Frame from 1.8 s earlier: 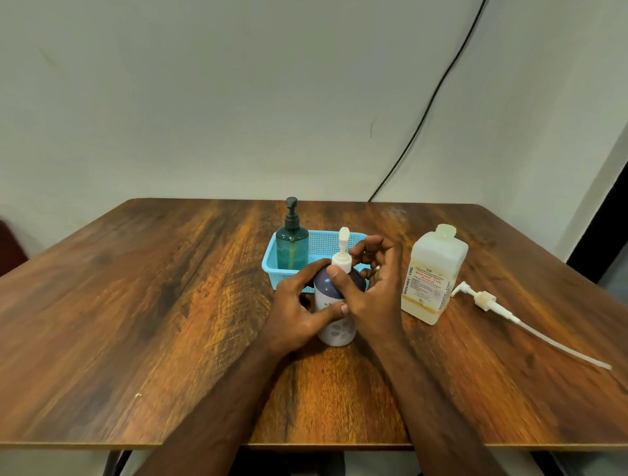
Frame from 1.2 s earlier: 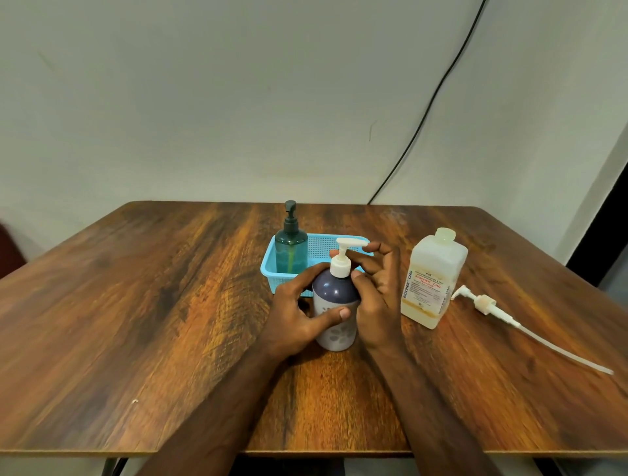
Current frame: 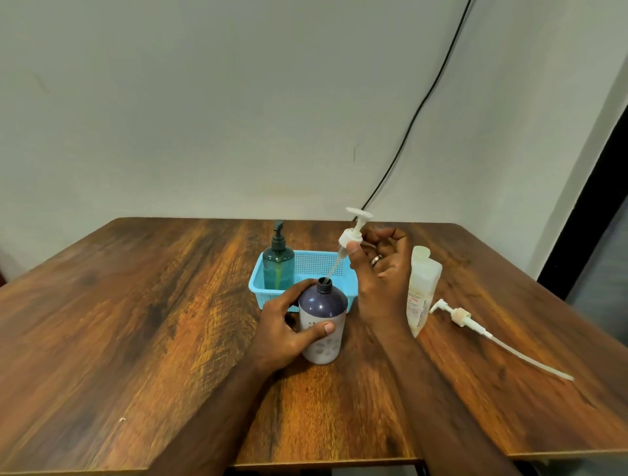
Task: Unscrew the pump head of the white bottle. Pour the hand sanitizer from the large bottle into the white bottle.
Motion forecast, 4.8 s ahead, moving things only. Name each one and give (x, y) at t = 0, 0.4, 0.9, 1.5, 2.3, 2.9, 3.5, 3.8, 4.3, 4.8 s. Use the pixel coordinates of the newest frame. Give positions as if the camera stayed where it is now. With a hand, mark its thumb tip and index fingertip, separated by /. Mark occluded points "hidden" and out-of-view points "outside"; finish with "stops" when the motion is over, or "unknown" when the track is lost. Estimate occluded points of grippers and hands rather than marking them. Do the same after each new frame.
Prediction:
white bottle with purple top: (323, 324) (318, 320) (324, 323) (326, 324) (348, 305) (368, 309) (362, 315) stops
white pump head with tube: (348, 241) (406, 195) (396, 322) (383, 338) (389, 342) stops
large translucent sanitizer bottle: (422, 291) (422, 291) (422, 291) (422, 291) (422, 291) (411, 280) (411, 272) (412, 268) (410, 263) (409, 258)
left hand: (334, 320)/(320, 276) (329, 318)/(313, 277) (336, 324)/(321, 279) (339, 325)/(324, 280) (366, 308)/(346, 269) (381, 306)/(369, 272) (380, 311)/(368, 280) (379, 312)/(368, 280) (376, 309)/(367, 282) (375, 307)/(364, 277)
right hand: (350, 243)/(374, 233) (414, 188)/(442, 183) (389, 321)/(392, 289) (378, 339)/(371, 318) (416, 300)/(461, 268) (394, 299)/(424, 265) (396, 294)/(419, 256) (399, 294)/(418, 251) (404, 287)/(416, 241) (408, 276)/(412, 238)

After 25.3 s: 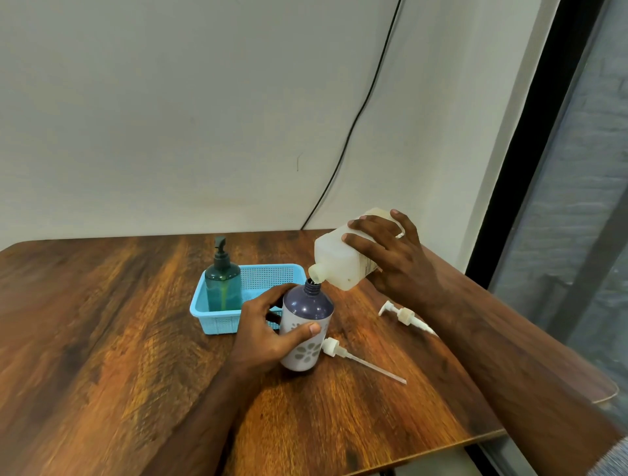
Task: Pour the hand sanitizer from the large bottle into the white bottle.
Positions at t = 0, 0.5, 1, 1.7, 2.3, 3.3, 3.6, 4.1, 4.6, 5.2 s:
right hand: (357, 266)/(346, 233) (358, 267)/(346, 233) (359, 265)/(346, 232) (359, 265)/(345, 231) (358, 264)/(344, 231) (358, 263)/(341, 230) (356, 264)/(341, 230) (355, 261)/(340, 230) (355, 258)/(340, 229) (353, 251)/(338, 229)

